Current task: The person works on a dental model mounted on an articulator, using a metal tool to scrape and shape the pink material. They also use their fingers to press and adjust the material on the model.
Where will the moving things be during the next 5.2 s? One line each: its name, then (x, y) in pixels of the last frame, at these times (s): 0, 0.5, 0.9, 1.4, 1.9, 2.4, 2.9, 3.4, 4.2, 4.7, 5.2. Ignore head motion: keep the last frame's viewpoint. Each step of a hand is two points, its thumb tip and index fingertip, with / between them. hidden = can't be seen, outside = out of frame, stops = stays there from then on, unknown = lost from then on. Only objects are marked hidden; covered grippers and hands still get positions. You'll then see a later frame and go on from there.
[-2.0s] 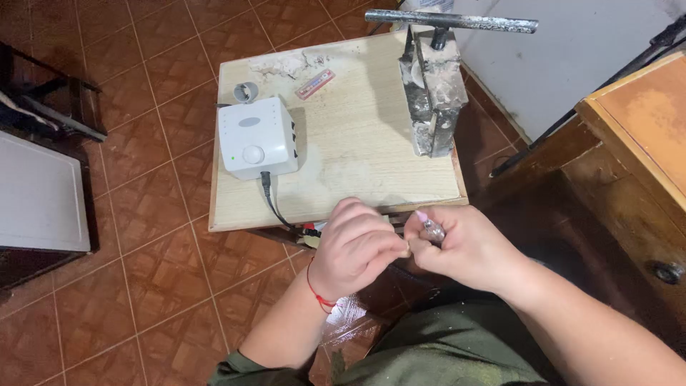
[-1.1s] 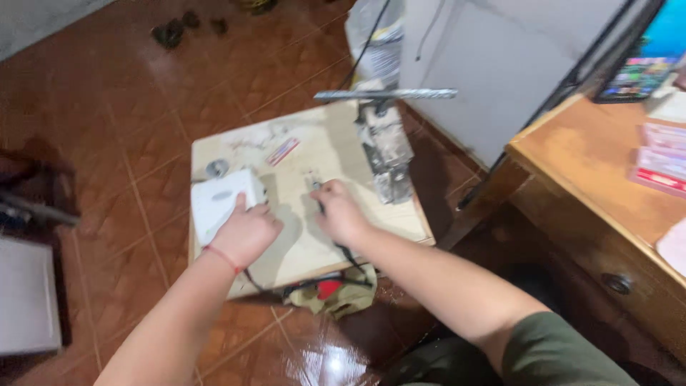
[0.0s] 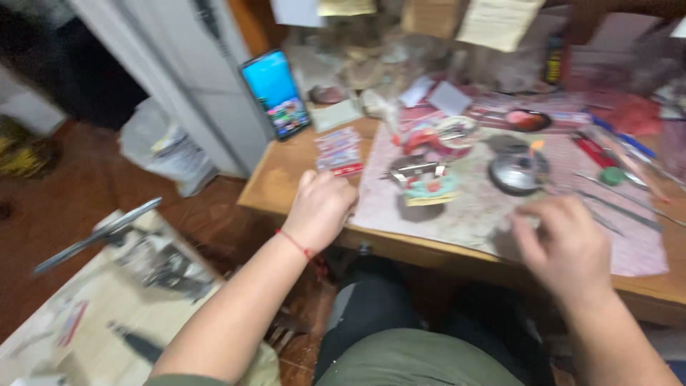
slim metal wax carving tool: hidden (556, 191) (553, 198) (573, 164) (584, 143) (571, 120) (544, 135) (492, 155) (489, 165) stops
dental model on articulator: (424, 177) (424, 177) (424, 177) (413, 171) (415, 178) (457, 188) (452, 194) stops
left hand: (355, 206)/(347, 212) (351, 178)/(354, 184) (346, 179)/(356, 181) (435, 162)/(427, 114) (425, 142)/(421, 128) (459, 150)/(452, 134) (447, 159)/(440, 141) stops
right hand: (516, 215)/(523, 209) (571, 205)/(570, 202) (543, 212)/(547, 193) (582, 159)/(558, 152) (599, 138)/(584, 141) (577, 111)/(565, 116) (553, 132)/(537, 135) (505, 159)/(492, 155) (494, 172)/(485, 166) (492, 172)/(481, 167) (490, 171)/(479, 167)

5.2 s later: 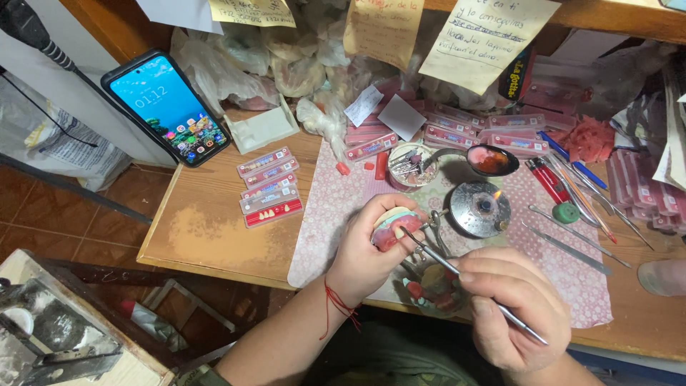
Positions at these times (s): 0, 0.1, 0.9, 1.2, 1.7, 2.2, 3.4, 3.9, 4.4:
slim metal wax carving tool: (474, 284) (473, 284) (493, 278) (591, 202) (574, 193) (504, 243) (483, 267) (478, 267) (468, 266)
right hand: (479, 297)/(464, 280) (477, 298)/(464, 282) (493, 288)/(480, 273) (601, 200)/(587, 190) (577, 185)/(560, 183) (523, 245)/(500, 238) (492, 278)/(480, 264) (486, 276)/(474, 261) (472, 272)/(459, 259)

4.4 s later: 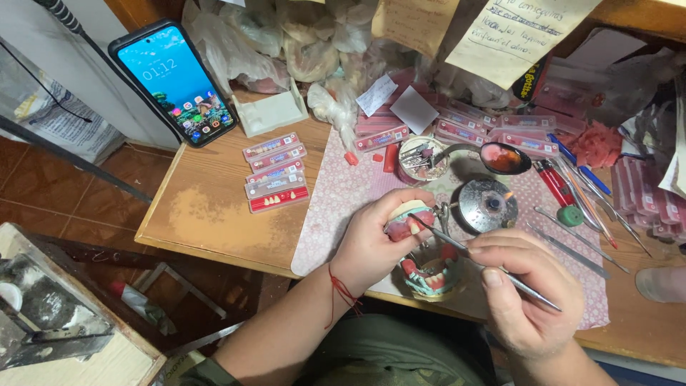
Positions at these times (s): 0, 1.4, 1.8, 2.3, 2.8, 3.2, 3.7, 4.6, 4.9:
slim metal wax carving tool: (486, 263) (496, 245) (509, 248) (605, 205) (605, 212) (567, 262) (548, 256) (542, 251) (542, 251)
dental model on articulator: (422, 251) (426, 251) (426, 251) (432, 249) (445, 247) (441, 250) (432, 248) (426, 246) (426, 246)
left hand: (427, 229)/(431, 202) (433, 231)/(432, 201) (431, 232)/(432, 202) (440, 228)/(438, 201) (461, 230)/(468, 204) (460, 234)/(472, 210) (454, 233)/(465, 211) (364, 219)/(370, 183) (323, 206)/(322, 205)
right hand: (490, 269)/(476, 256) (501, 248)/(484, 243) (512, 251)/(494, 245) (615, 203)/(605, 193) (616, 214)/(600, 205) (566, 267)/(567, 244) (554, 259)/(548, 250) (554, 261)/(568, 295) (570, 265)/(595, 233)

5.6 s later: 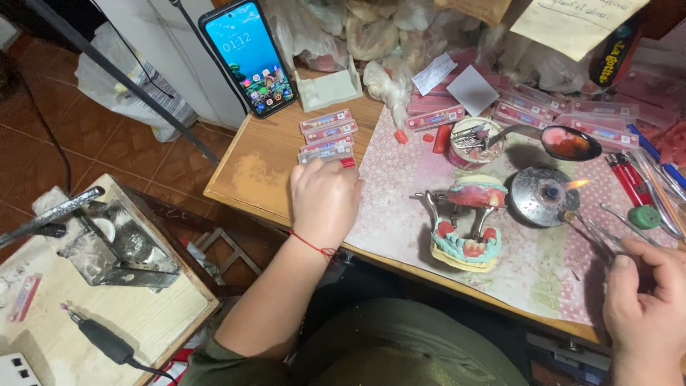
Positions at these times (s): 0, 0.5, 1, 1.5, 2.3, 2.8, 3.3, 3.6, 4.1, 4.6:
small artificial tooth: hidden hidden hidden hidden (406, 197) (527, 114) (570, 129) (436, 132) hidden hidden
left hand: (358, 177)/(349, 191) (338, 180)/(343, 189) (411, 212)/(404, 219) (406, 215)/(405, 220) (405, 200)/(400, 197) (524, 115)/(518, 114) (564, 135)/(562, 123) (430, 133)/(435, 132) (352, 182)/(359, 184) (347, 184)/(344, 190)
right hand: (626, 256)/(628, 244) (624, 256)/(617, 248) (623, 256)/(614, 250) (620, 257)/(611, 248) (625, 257)/(615, 251) (626, 260)/(617, 255) (632, 262)/(621, 257) (626, 261)/(616, 253) (624, 257)/(621, 244) (626, 256)/(616, 247)

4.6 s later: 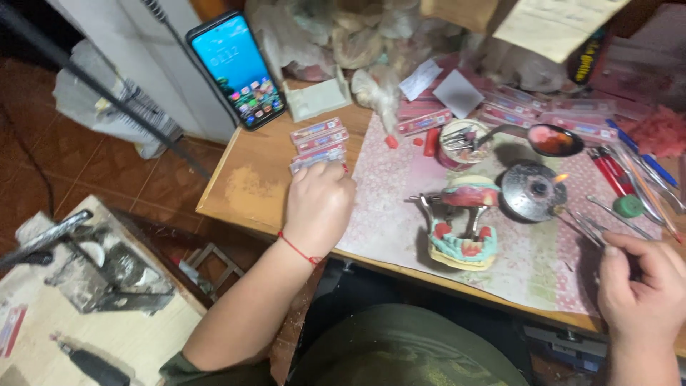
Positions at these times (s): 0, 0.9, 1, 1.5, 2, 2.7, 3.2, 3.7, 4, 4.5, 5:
dental model on articulator: (465, 221) (465, 221) (465, 221) (465, 221) (466, 222) (471, 239) stops
small artificial tooth: hidden (529, 274) (539, 263) (547, 218) (528, 220) (503, 237) stops
left hand: (344, 193)/(342, 200) (520, 284)/(533, 273) (523, 283)/(547, 259) (478, 214)/(492, 148) (486, 211)/(499, 180) (496, 234)/(509, 198) stops
right hand: (617, 246)/(607, 238) (523, 294)/(537, 275) (538, 275)/(549, 257) (553, 222)/(561, 225) (539, 223)/(540, 221) (500, 247)/(510, 245) (496, 247)/(506, 249) (496, 245)/(506, 247) (495, 245)/(504, 245) (499, 250)/(505, 239) (499, 248)/(508, 239)

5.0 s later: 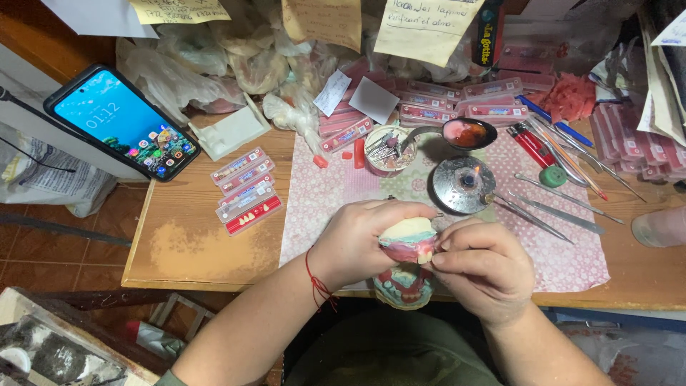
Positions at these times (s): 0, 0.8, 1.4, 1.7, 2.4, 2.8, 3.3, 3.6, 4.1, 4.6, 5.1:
dental model on articulator: (405, 263) (405, 262) (404, 263) (404, 263) (404, 263) (404, 262) (404, 262) (406, 255) (405, 241) (407, 249) (410, 254)
small artificial tooth: (430, 257) (429, 257) (428, 257) (428, 257) (430, 257) (428, 256) (429, 254) (426, 241) (419, 216) (423, 241) (424, 252)
left hand: (428, 255)/(432, 216) (427, 255)/(431, 216) (427, 256)/(430, 215) (426, 255)/(431, 216) (427, 256)/(430, 215) (424, 253)/(429, 214) (421, 249)/(429, 213) (407, 239)/(424, 203) (415, 239)/(415, 181) (399, 234)/(418, 200) (403, 248)/(423, 210)
right hand: (432, 270)/(438, 260) (435, 270)/(435, 261) (435, 269)/(435, 260) (434, 268)/(434, 259) (430, 268)/(437, 259) (427, 264)/(434, 248) (433, 274)/(453, 235) (441, 330)/(473, 218) (413, 296)/(449, 203) (407, 292)/(435, 212) (403, 289)/(428, 223)

